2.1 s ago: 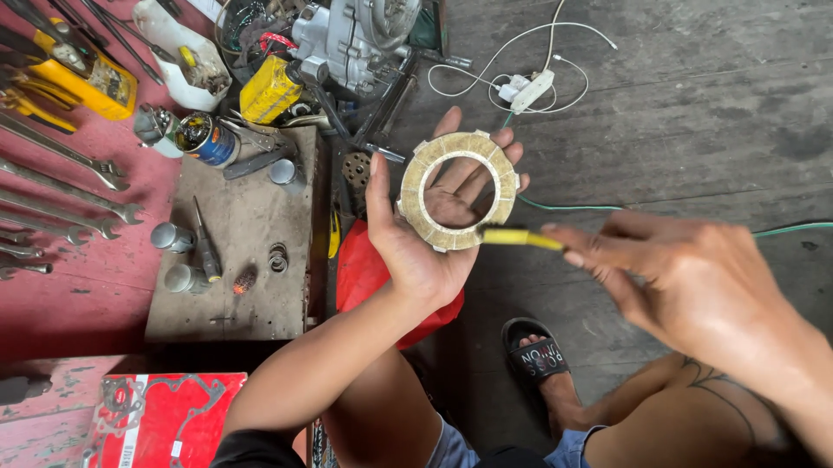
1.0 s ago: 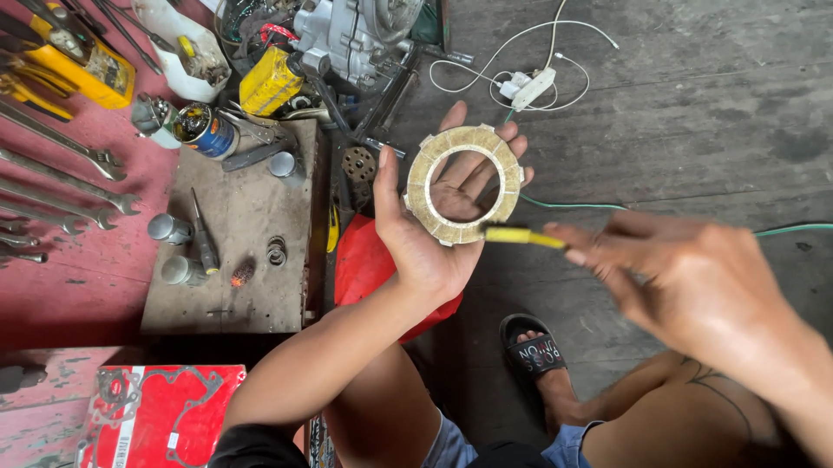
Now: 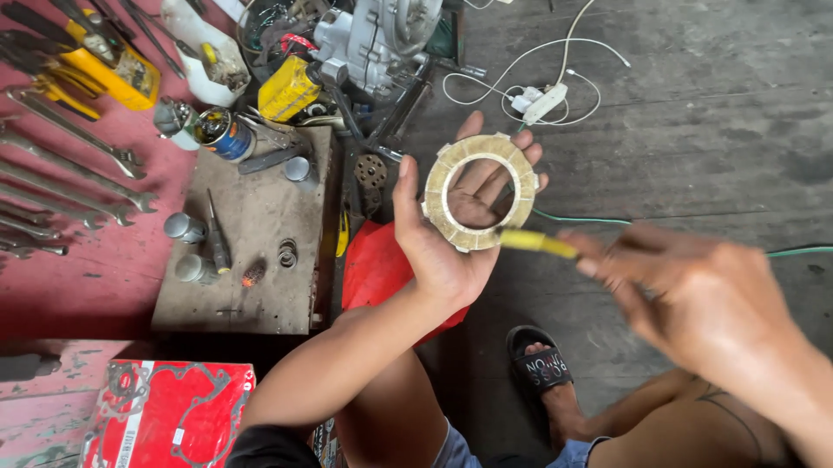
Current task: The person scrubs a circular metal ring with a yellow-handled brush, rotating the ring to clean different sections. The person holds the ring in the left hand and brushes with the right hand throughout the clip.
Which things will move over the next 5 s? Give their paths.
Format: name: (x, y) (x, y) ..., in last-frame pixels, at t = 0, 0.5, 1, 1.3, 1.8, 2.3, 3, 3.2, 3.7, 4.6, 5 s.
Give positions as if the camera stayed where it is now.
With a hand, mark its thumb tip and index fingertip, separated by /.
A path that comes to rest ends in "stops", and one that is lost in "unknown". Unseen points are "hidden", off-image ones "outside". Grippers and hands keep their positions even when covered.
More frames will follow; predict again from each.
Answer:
tan clutch plate ring: (479, 192) (477, 194) (476, 202) (476, 199) (479, 199) (469, 191) (517, 213) (519, 223) (529, 222) (542, 239) (543, 239)
yellow-handled brush: (557, 247) (568, 230) (575, 215) (568, 228) (579, 219) (570, 219) (531, 231) (521, 254) (542, 236) (568, 232) (548, 265)
left hand: (408, 162)/(482, 116) (406, 164)/(477, 119) (407, 171)/(477, 125) (409, 166)/(475, 123) (412, 168)/(479, 125) (396, 164)/(464, 115) (436, 194)/(538, 139) (442, 199)/(539, 145) (464, 192)/(552, 151) (490, 164)/(595, 191) (485, 165)/(591, 186)
right hand: (607, 277)/(577, 261) (606, 260)/(587, 250) (608, 243)/(590, 226) (622, 263)/(595, 245) (612, 246)/(589, 221) (607, 237)/(589, 216) (574, 259)/(546, 224) (577, 279)/(537, 246) (584, 272)/(561, 239) (619, 259)/(586, 232) (610, 273)/(555, 258)

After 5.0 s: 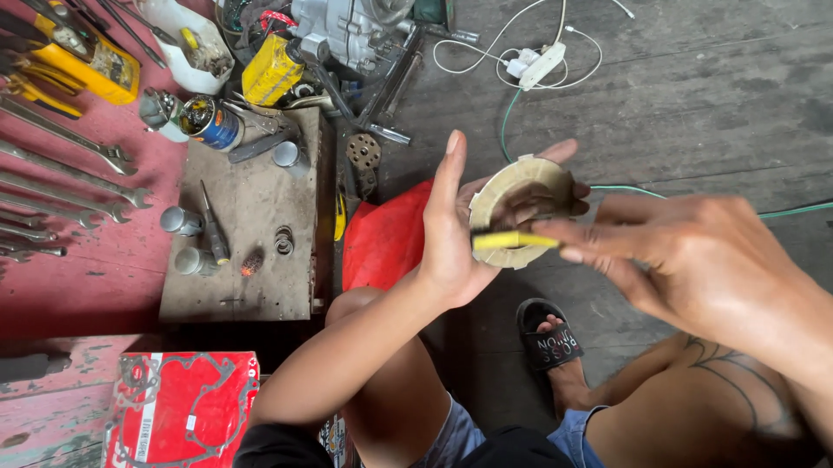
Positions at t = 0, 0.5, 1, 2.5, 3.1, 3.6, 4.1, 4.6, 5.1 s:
tan clutch plate ring: (523, 212) (469, 174) (507, 203) (518, 234) (504, 223) (513, 231) stops
yellow-handled brush: (531, 239) (576, 187) (556, 159) (542, 177) (509, 234) (533, 215) (544, 208) (549, 209) (555, 207)
left hand: (456, 135)/(574, 151) (388, 134)/(481, 88) (452, 156)/(536, 123) (438, 160)/(575, 152) (418, 144)/(565, 132) (430, 148)/(575, 144) (430, 149)/(581, 154) (431, 152)/(576, 155) (446, 154)/(576, 175)
right hand: (598, 245)/(538, 232) (617, 209)/(594, 176) (593, 194)/(573, 142) (586, 217)/(570, 174) (565, 260)/(526, 229) (586, 251)/(550, 204) (596, 245)/(564, 195) (606, 246)/(572, 199) (616, 246)/(582, 194)

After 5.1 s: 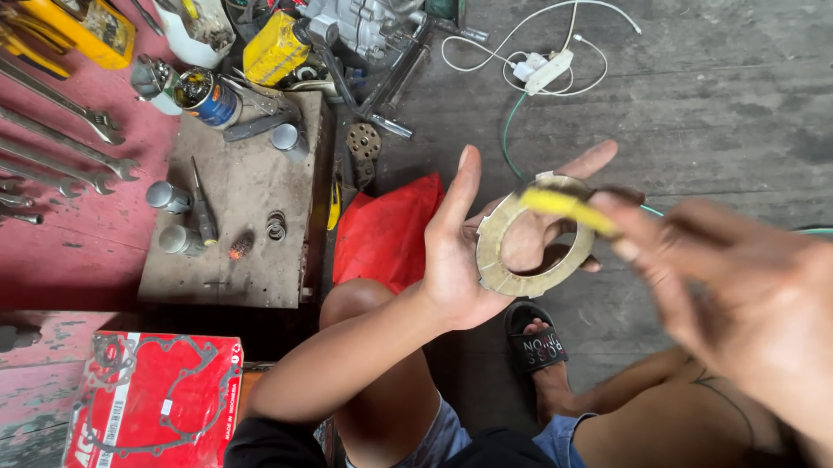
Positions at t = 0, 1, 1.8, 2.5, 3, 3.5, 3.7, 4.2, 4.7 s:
tan clutch plate ring: (535, 234) (476, 185) (473, 189) (479, 186) (479, 187) (487, 193) (492, 192) (489, 187) (515, 203)
yellow-handled brush: (579, 212) (584, 247) (547, 255) (586, 215) (580, 225) (573, 239) (553, 262) (558, 264) (532, 260)
left hand: (473, 148)/(607, 180) (401, 149)/(491, 85) (405, 160)/(481, 96) (415, 154)/(486, 97) (416, 154)/(488, 96) (418, 157)/(498, 103) (423, 155)/(510, 103) (419, 152)/(508, 99) (449, 158)/(556, 117)
right hand: (639, 256)/(609, 201) (639, 284)/(600, 237) (599, 287)/(562, 249) (627, 250)/(602, 206) (619, 261)/(593, 218) (623, 272)/(591, 257) (607, 301)/(565, 256) (607, 305)/(570, 253) (589, 297)/(544, 250)

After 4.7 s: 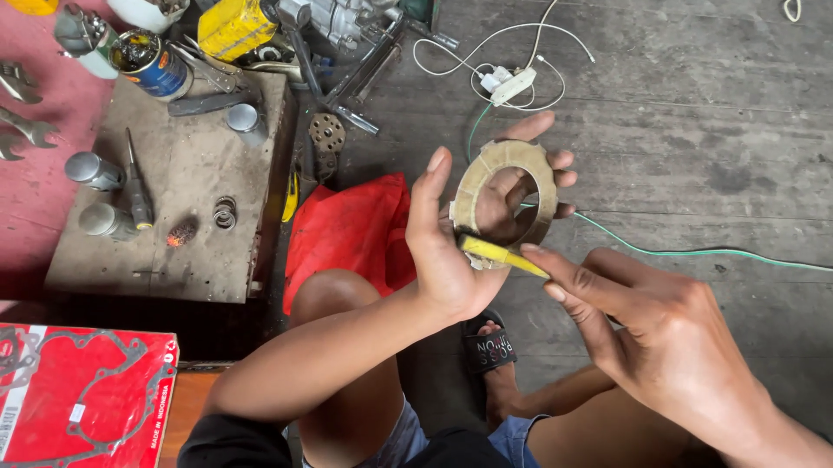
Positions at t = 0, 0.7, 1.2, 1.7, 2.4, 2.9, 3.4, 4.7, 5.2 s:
tan clutch plate ring: (504, 203) (489, 191) (494, 203) (498, 208) (508, 212) (505, 211) (506, 211) (491, 206) (488, 197)
yellow-handled brush: (514, 260) (532, 270) (559, 260) (579, 246) (589, 236) (582, 240) (587, 233) (607, 219) (605, 239)
left hand: (444, 151)/(548, 123) (407, 143)/(527, 100) (425, 160)/(540, 116) (431, 180)/(550, 126) (455, 180)/(564, 133) (453, 184)/(556, 128) (454, 183)/(552, 135) (436, 174)/(537, 117) (414, 152)/(539, 94)
right hand: (566, 298)/(528, 250) (579, 305)/(544, 268) (610, 271)/(560, 243) (630, 256)/(584, 231) (631, 242)/(589, 224) (620, 246)/(579, 227) (623, 239)/(583, 220) (654, 242)/(610, 211) (636, 245)/(614, 219)

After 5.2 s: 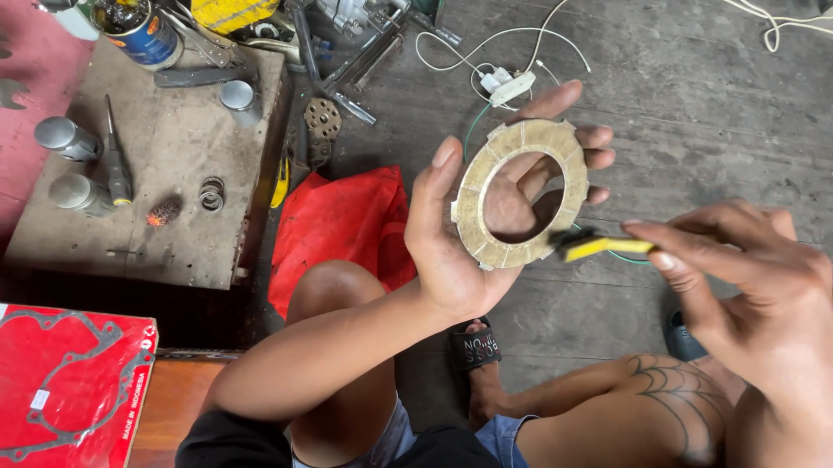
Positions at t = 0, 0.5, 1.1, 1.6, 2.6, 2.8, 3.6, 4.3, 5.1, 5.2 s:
tan clutch plate ring: (521, 195) (527, 199) (526, 195) (520, 193) (495, 187) (495, 189) (493, 193) (554, 247) (549, 255) (544, 257)
yellow-handled brush: (623, 244) (568, 257) (585, 229) (563, 243) (535, 245) (526, 244) (618, 189) (604, 212) (599, 220) (559, 247)
left hand: (453, 143)/(577, 93) (460, 164)/(575, 112) (458, 167)/(557, 106) (453, 172)/(540, 105) (425, 175)/(490, 82) (423, 176)/(488, 87) (419, 144)/(503, 93) (541, 178)/(613, 181) (543, 210)/(605, 209) (547, 206)/(607, 199)
right hand: (654, 252)/(633, 225) (591, 272)/(570, 245) (605, 241)/(589, 219) (579, 256)/(554, 231) (559, 264)/(534, 234) (550, 263)/(522, 231) (635, 207)/(624, 182) (622, 222)/(627, 201) (625, 218)/(619, 206) (586, 256)/(576, 237)

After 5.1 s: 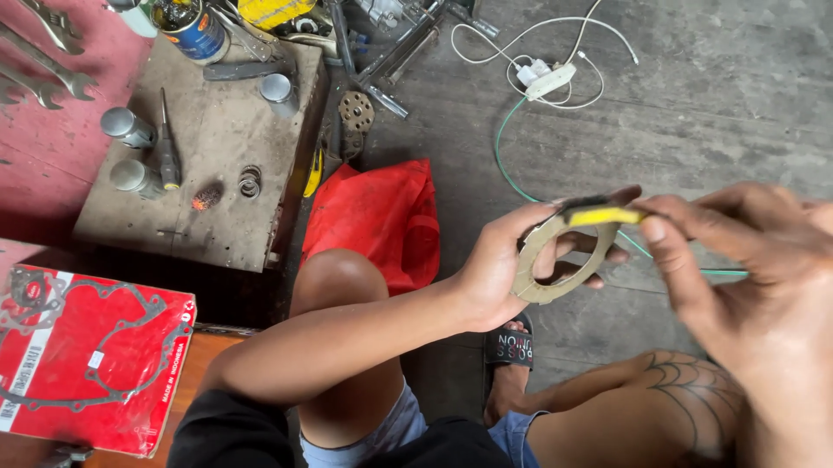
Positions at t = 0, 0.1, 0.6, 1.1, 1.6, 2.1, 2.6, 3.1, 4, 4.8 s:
tan clutch plate ring: (566, 251) (561, 253) (563, 237) (559, 223) (573, 225) (551, 200) (547, 199) (529, 193) (539, 190) (537, 192)
yellow-handled brush: (621, 216) (576, 242) (637, 195) (633, 195) (631, 193) (624, 188) (612, 183) (608, 186) (577, 245) (567, 248)
left hand: (562, 204)/(630, 206) (565, 200)/(632, 194) (549, 179)/(627, 174) (547, 159)/(621, 151) (570, 172)/(624, 151) (536, 151)/(586, 114) (520, 154)/(594, 134) (504, 155)/(555, 99) (518, 149)/(580, 101) (513, 149)/(575, 102)
right hand: (649, 215)/(643, 201) (604, 253)/(594, 233) (665, 198)/(660, 187) (649, 206)/(656, 183) (649, 202)/(644, 179) (644, 203)/(642, 183) (633, 198)/(622, 181) (623, 202)/(613, 184) (595, 257)/(586, 241) (583, 262)/(575, 242)

